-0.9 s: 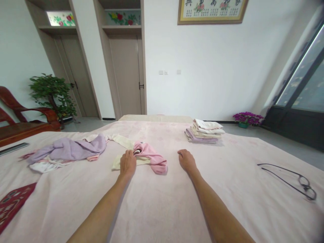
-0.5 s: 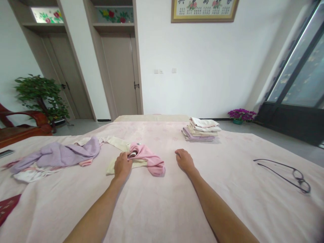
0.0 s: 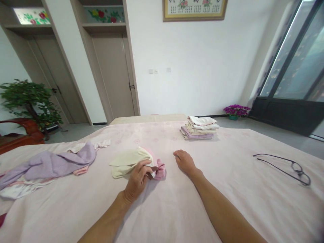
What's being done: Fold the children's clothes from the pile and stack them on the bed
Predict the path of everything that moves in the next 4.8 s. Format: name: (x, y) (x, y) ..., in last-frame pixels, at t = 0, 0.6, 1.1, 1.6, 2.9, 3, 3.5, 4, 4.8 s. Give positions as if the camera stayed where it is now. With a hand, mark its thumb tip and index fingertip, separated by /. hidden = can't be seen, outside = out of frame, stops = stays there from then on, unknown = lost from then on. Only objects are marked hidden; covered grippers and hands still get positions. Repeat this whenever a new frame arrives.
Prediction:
pink child's shirt with cream sleeves: (141, 162) (145, 166) (155, 162) (156, 165) (162, 161) (163, 161) (157, 161) (153, 163) (154, 166)
left hand: (144, 172)/(151, 173) (159, 178)/(162, 171) (138, 162)/(137, 160) (138, 164)/(142, 163) (139, 165)/(141, 160) (138, 165)/(142, 160) (119, 162)/(123, 159) (139, 160)/(142, 157) (134, 162)/(135, 161)
right hand: (178, 157)/(174, 155) (164, 168)/(156, 165) (181, 150)/(179, 149) (175, 159)/(171, 152) (188, 150)/(186, 148) (189, 150)/(187, 147) (183, 151)/(182, 150) (175, 163)/(170, 160) (176, 151)/(172, 151)

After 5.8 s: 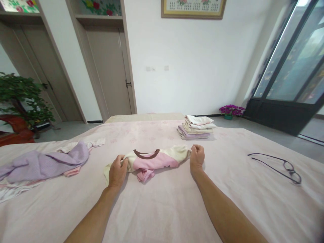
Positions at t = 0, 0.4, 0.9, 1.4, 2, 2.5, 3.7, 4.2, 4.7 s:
pink child's shirt with cream sleeves: (151, 163) (151, 163) (149, 154) (140, 144) (152, 174) (154, 176) (155, 175) (154, 174) (153, 172)
left hand: (126, 159)/(126, 159) (128, 160)/(128, 160) (119, 146)/(119, 147) (72, 98)/(72, 100) (128, 138)/(127, 139) (157, 148)/(159, 144) (164, 149)/(162, 144) (160, 141)/(160, 141) (159, 139)/(157, 140)
right hand: (193, 147)/(191, 145) (175, 153)/(174, 149) (181, 138)/(181, 139) (200, 105)/(198, 109) (174, 135)/(175, 136) (186, 147)/(190, 148) (203, 146)/(202, 142) (203, 143)/(203, 141) (204, 144)/(201, 140)

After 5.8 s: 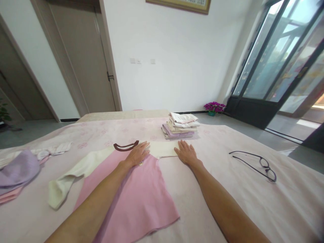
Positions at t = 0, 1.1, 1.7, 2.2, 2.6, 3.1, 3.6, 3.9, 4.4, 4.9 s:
pink child's shirt with cream sleeves: (129, 184) (123, 190) (120, 191) (120, 194) (115, 194) (121, 191) (123, 189) (120, 192) stops
left hand: (148, 151)/(149, 144) (74, 202)/(76, 182) (76, 220)/(82, 188) (57, 242)/(69, 215) (110, 239)/(120, 201) (44, 192)/(51, 184) (27, 173)/(23, 171) (56, 167)/(61, 158) (104, 169)/(104, 158) (64, 168)/(67, 166)
right hand: (176, 149)/(179, 142) (166, 160)/(167, 155) (159, 190)/(158, 167) (169, 199)/(163, 177) (126, 209)/(127, 181) (136, 176)/(142, 176) (126, 177)/(127, 166) (125, 175)/(126, 166) (138, 165)/(142, 154) (138, 165)/(142, 154)

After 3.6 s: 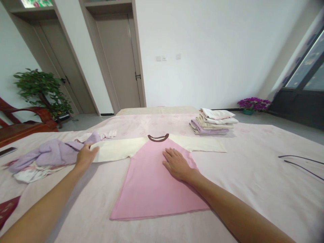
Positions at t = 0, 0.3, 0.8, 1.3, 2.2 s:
left hand: (99, 148)/(96, 146) (114, 146)/(115, 141) (144, 154)/(143, 145) (117, 149)/(118, 148) (137, 141)/(137, 142)
right hand: (164, 162)/(163, 154) (164, 161)/(163, 154) (173, 155)/(175, 146) stops

